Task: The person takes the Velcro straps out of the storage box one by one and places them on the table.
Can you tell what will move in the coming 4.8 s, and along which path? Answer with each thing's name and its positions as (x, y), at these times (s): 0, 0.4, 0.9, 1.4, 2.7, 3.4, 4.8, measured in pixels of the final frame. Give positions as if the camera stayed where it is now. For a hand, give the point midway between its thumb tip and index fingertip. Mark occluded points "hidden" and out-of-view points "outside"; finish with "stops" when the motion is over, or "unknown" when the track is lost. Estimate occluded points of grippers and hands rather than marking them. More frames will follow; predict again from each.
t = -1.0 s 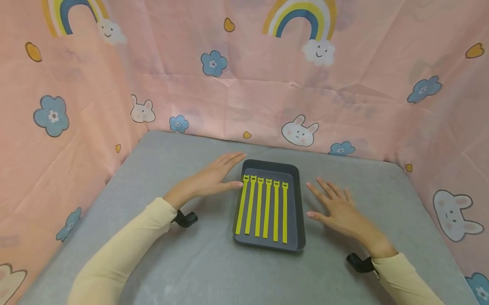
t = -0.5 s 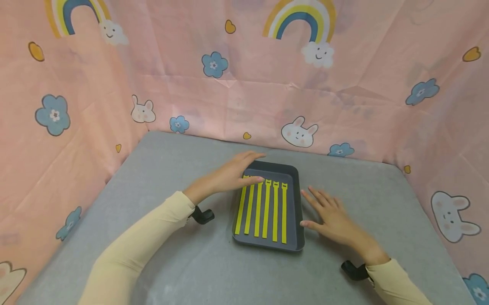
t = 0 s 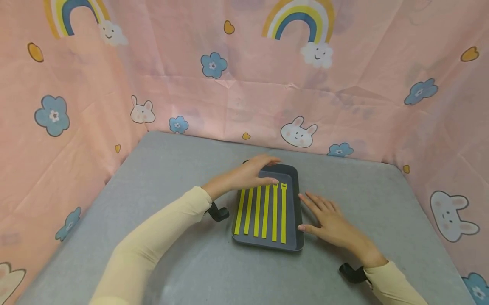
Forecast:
left hand: (285, 171) (293, 174) (297, 177) (295, 180) (293, 186) stops

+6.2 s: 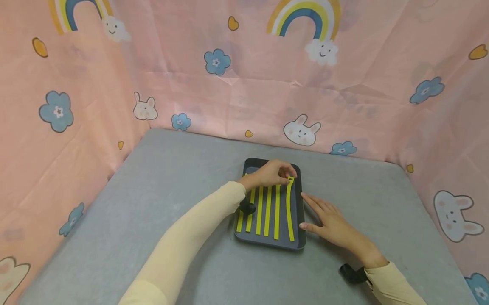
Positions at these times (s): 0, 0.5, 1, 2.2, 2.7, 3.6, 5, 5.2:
yellow Velcro strap: (289, 208) (287, 206) (287, 202) (281, 178) (254, 173) (226, 181) (226, 201) (228, 203)
left hand: (299, 180) (300, 176) (300, 172) (291, 146) (261, 139) (234, 148) (240, 171) (242, 172)

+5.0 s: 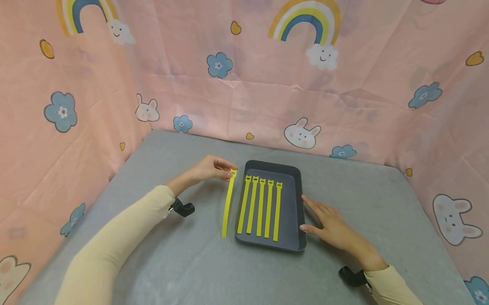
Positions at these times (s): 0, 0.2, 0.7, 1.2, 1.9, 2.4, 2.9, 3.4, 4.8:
yellow Velcro strap: (228, 202) (230, 204) (229, 202) (229, 205) (229, 215) stops
left hand: (241, 172) (243, 173) (243, 175) (242, 177) (246, 166) (270, 162) (289, 170) (292, 179) (288, 184)

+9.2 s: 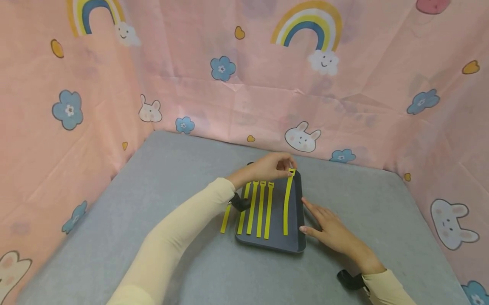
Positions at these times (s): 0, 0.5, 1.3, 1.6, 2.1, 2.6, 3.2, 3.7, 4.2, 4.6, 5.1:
yellow Velcro strap: (287, 202) (286, 188) (283, 176) hidden (268, 185) (237, 197) (228, 200) stops
left hand: (301, 172) (300, 164) (280, 151) (258, 150) (233, 162) (227, 173) (230, 178) (234, 177) stops

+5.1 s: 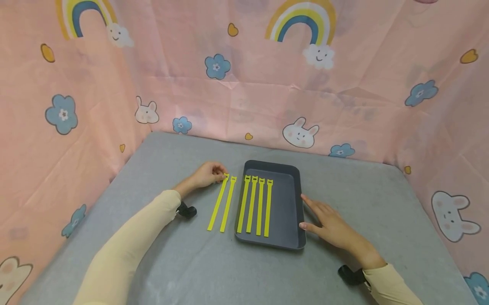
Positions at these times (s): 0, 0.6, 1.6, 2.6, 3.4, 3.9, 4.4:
yellow Velcro strap: (219, 202) (218, 202) (212, 212) stops
left hand: (234, 175) (233, 176) (238, 166) (283, 164) (280, 179) stops

